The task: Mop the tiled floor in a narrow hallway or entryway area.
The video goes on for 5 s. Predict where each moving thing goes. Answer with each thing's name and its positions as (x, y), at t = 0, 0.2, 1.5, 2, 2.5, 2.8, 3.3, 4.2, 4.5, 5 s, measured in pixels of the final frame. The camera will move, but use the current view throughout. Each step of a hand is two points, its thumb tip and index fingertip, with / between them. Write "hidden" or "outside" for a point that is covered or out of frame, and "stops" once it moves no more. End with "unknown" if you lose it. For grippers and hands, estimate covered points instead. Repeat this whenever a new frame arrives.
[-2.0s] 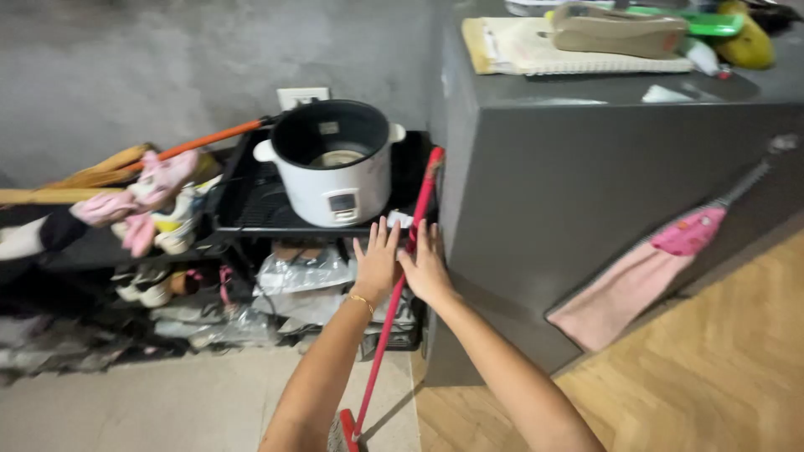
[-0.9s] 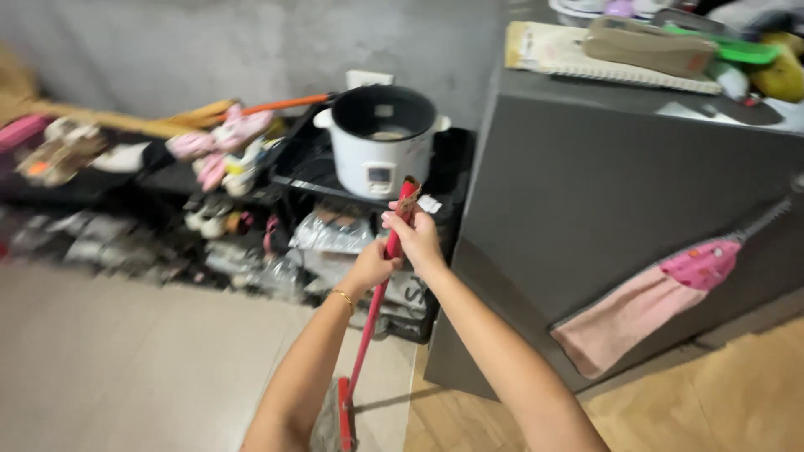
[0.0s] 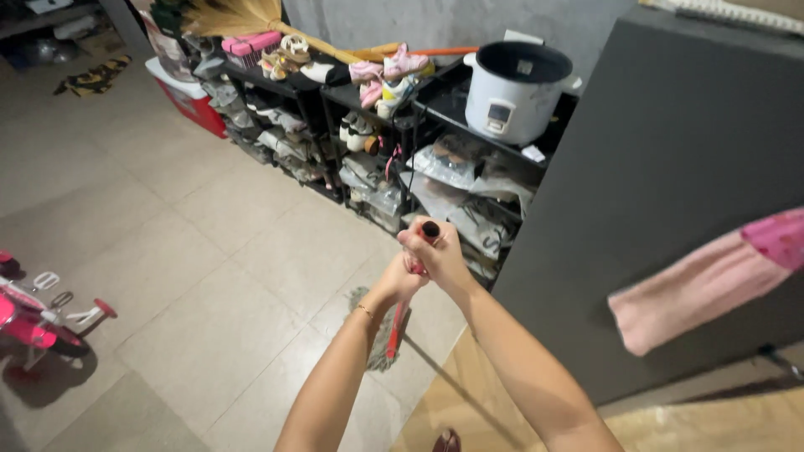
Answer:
red-handled string mop: (400, 314) (388, 326) (437, 361) (461, 369) (419, 318) (444, 339) (473, 370) (426, 323) (470, 362) (520, 419)
left hand: (427, 279)/(430, 271) (414, 293)/(420, 264) (500, 363)/(491, 358) (509, 405)/(506, 401) (453, 353)/(449, 341) (491, 374)/(478, 367) (527, 407)/(521, 405) (455, 367)/(448, 352) (510, 402)/(503, 401) outside
right hand: (404, 236)/(413, 247) (377, 261)/(389, 268) (532, 365)/(542, 392) (590, 435)/(583, 443) (491, 369)/(488, 368) (533, 380)/(529, 392) (590, 436)/outside (477, 384)/(484, 395) (557, 447)/(553, 451) outside

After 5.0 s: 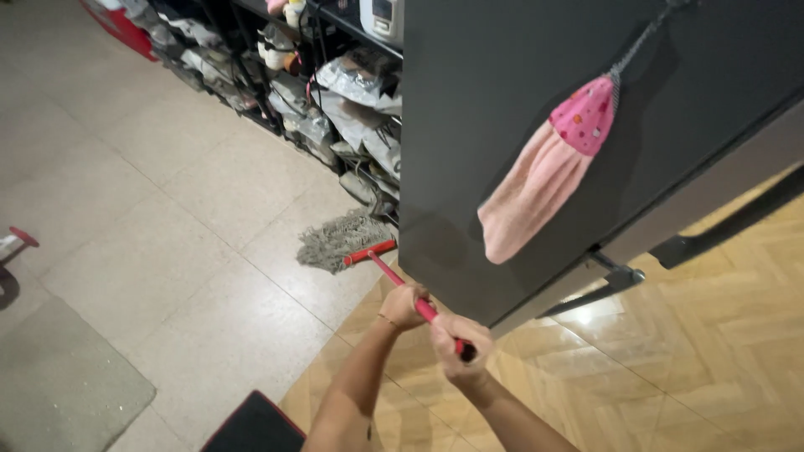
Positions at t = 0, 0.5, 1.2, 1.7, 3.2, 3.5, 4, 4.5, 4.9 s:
red-handled string mop: (393, 276) (368, 204) (331, 188) (304, 296) (204, 272) (234, 338) (195, 324) (147, 328) (147, 400)
left hand: (434, 306)/(425, 305) (403, 242)/(396, 242) (385, 215)/(375, 217) (378, 285)/(369, 292) (282, 252)/(270, 259) (314, 294)/(303, 304) (273, 306)/(265, 311) (236, 290)/(226, 300) (246, 341)/(233, 349)
right hand: (441, 327)/(440, 335) (404, 228)/(409, 240) (379, 186)/(379, 199) (390, 277)/(406, 295) (252, 243)/(269, 259) (290, 298)/(317, 310) (264, 317)/(277, 327) (208, 284)/(218, 297) (218, 338)/(239, 346)

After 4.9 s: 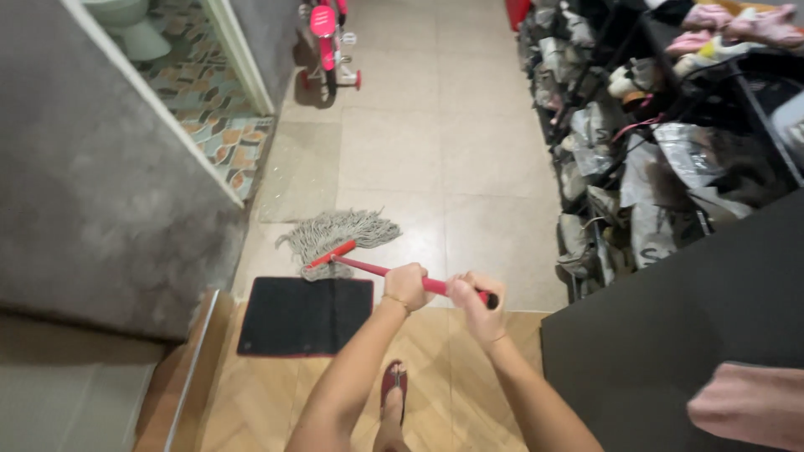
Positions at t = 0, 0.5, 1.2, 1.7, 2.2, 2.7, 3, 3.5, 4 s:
red-handled string mop: (372, 269) (298, 280) (370, 313) (387, 259) (377, 200) (382, 208) (393, 199) (398, 217) (371, 163)
left hand: (436, 290)/(424, 286) (354, 299)/(345, 297) (415, 337)/(402, 333) (425, 306)/(420, 296) (413, 241)/(407, 239) (420, 248)/(414, 243) (433, 249)/(426, 245) (426, 261)/(423, 257) (395, 220)/(390, 215)
right hand: (459, 283)/(465, 302) (357, 302)/(366, 319) (425, 361)/(426, 375) (435, 307)/(438, 328) (414, 229)/(416, 246) (418, 229)/(425, 246) (450, 257)/(461, 281) (423, 266)/(431, 283) (375, 213)/(384, 223)

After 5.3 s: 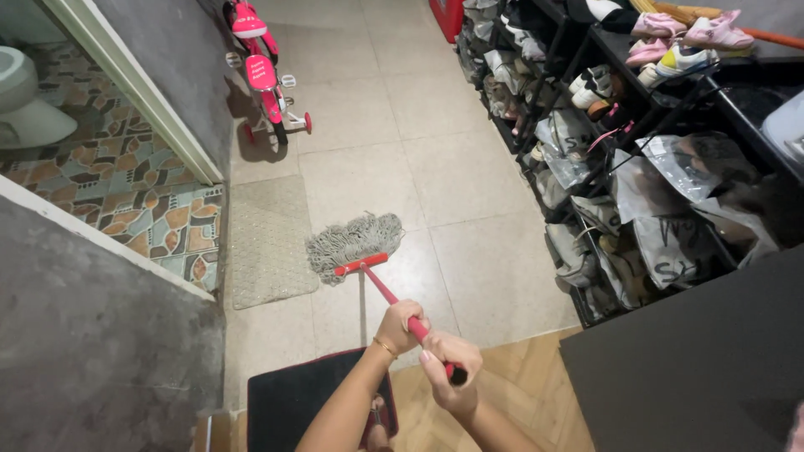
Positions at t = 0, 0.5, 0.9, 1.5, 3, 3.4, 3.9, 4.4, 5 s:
red-handled string mop: (384, 291) (362, 226) (346, 166) (345, 216) (384, 222) (436, 271) (443, 201) (462, 184) (536, 288)
left hand: (428, 321)/(415, 323) (396, 268)/(389, 264) (367, 203)/(368, 192) (402, 214)/(395, 221) (426, 261)/(415, 262) (477, 314)/(461, 316) (440, 255)/(451, 240) (465, 232)/(472, 221) (558, 334)/(549, 327)
right hand: (426, 351)/(443, 369) (390, 273)/(397, 288) (358, 189)/(365, 201) (380, 176)/(393, 198) (411, 256)/(415, 272) (472, 329)/(477, 353) (453, 250)/(454, 260) (484, 211)/(484, 226) (605, 335)/(619, 360)

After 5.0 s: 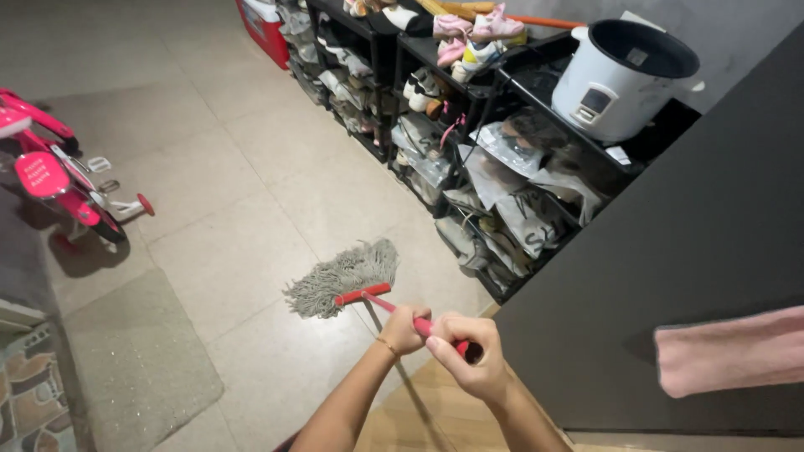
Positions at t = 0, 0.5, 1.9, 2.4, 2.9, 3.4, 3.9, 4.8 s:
red-handled string mop: (386, 305) (380, 257) (396, 238) (432, 246) (400, 260) (387, 200) (399, 200) (447, 245)
left hand: (432, 330)/(424, 326) (422, 284)/(411, 287) (439, 265)/(430, 264) (482, 277)/(465, 276) (434, 290)/(424, 289) (416, 249)/(408, 239) (422, 251)/(414, 243) (466, 294)/(461, 291)
right hand: (433, 338)/(452, 355) (418, 281)/(430, 298) (477, 271)/(478, 290) (551, 340)/(554, 362) (441, 300)/(450, 315) (416, 240)/(423, 251) (422, 241)/(429, 251) (488, 318)/(493, 328)

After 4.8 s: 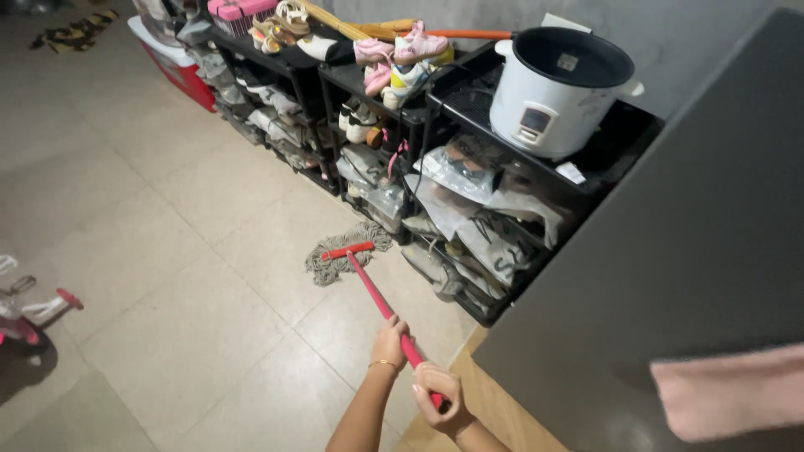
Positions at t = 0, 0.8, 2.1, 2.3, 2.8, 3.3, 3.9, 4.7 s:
red-handled string mop: (377, 296) (373, 254) (393, 239) (388, 227) (380, 265) (395, 341) (329, 257) (284, 194)
left hand: (412, 337)/(407, 334) (392, 295)/(397, 289) (423, 281)/(423, 278) (416, 266)/(416, 263) (410, 297)/(412, 295) (446, 348)/(433, 351) (372, 288)/(365, 277) (324, 228)/(321, 221)
right hand: (419, 385)/(425, 396) (400, 309)/(407, 319) (446, 287)/(452, 298) (433, 266)/(439, 275) (433, 316)/(442, 325) (479, 383)/(492, 393) (378, 298)/(390, 305) (310, 217)/(319, 225)

